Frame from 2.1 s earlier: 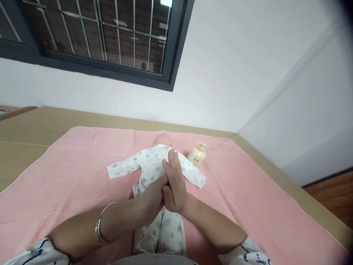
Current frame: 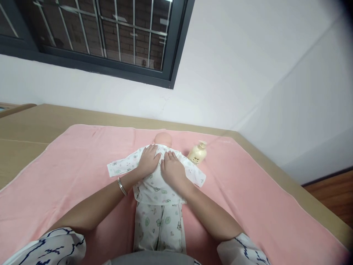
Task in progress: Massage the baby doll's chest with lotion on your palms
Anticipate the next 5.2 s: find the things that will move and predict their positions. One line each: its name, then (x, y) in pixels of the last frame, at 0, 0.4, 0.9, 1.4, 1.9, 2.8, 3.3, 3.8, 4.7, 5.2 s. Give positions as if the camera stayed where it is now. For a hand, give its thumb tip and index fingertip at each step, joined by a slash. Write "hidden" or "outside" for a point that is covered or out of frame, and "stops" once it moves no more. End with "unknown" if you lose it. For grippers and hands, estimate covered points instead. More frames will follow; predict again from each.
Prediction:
left hand: (160, 153)/(159, 146) (161, 157)/(161, 149) (162, 159)/(162, 151) (161, 156)/(161, 148) (161, 157)/(160, 148) (162, 158)/(162, 149) (163, 161)/(164, 152) (160, 155)/(159, 147) (161, 157)/(161, 150) (160, 154)/(160, 147)
right hand: (163, 158)/(166, 151) (166, 154)/(168, 147) (166, 154)/(166, 148) (166, 153)/(167, 146) (166, 153)/(166, 146) (166, 153)/(168, 147) (168, 153)/(168, 146) (167, 152)/(165, 146) (166, 156)/(165, 151) (164, 157)/(164, 150)

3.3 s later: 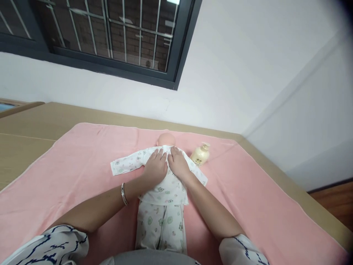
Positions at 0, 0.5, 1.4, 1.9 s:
left hand: (165, 161)/(166, 152) (162, 156)/(161, 147) (164, 157)/(163, 150) (162, 154)/(162, 148)

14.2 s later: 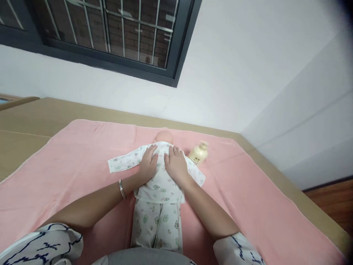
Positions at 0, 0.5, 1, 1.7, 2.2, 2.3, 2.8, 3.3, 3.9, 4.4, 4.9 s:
left hand: (156, 153)/(158, 145) (157, 153)/(158, 146) (160, 153)/(160, 145) (160, 152)/(158, 144) (159, 152)/(158, 144) (160, 153)/(158, 144) (160, 153)/(160, 145) (160, 154)/(160, 145) (158, 152)/(160, 144) (161, 158)/(161, 149) (161, 160)/(164, 151)
right hand: (166, 154)/(170, 146) (164, 155)/(167, 146) (165, 155)/(169, 147) (162, 157)/(165, 148) (163, 158)/(163, 149) (165, 155)/(164, 147) (161, 156)/(164, 148) (163, 157)/(165, 148) (162, 159)/(162, 149) (166, 152)/(167, 144) (167, 152)/(167, 146)

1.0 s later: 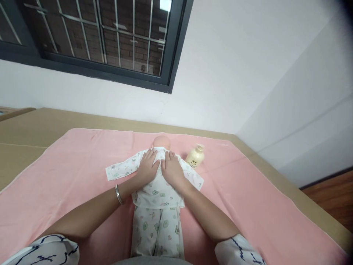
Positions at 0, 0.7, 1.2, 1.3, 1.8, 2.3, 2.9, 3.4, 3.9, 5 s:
right hand: (163, 159)/(167, 151) (160, 161)/(163, 152) (161, 162)/(160, 154) (163, 159)/(162, 151) (159, 161)/(162, 153) (161, 162)/(163, 152) (160, 164)/(160, 154) (164, 157)/(164, 149) (164, 157)/(164, 150) (167, 154)/(167, 150)

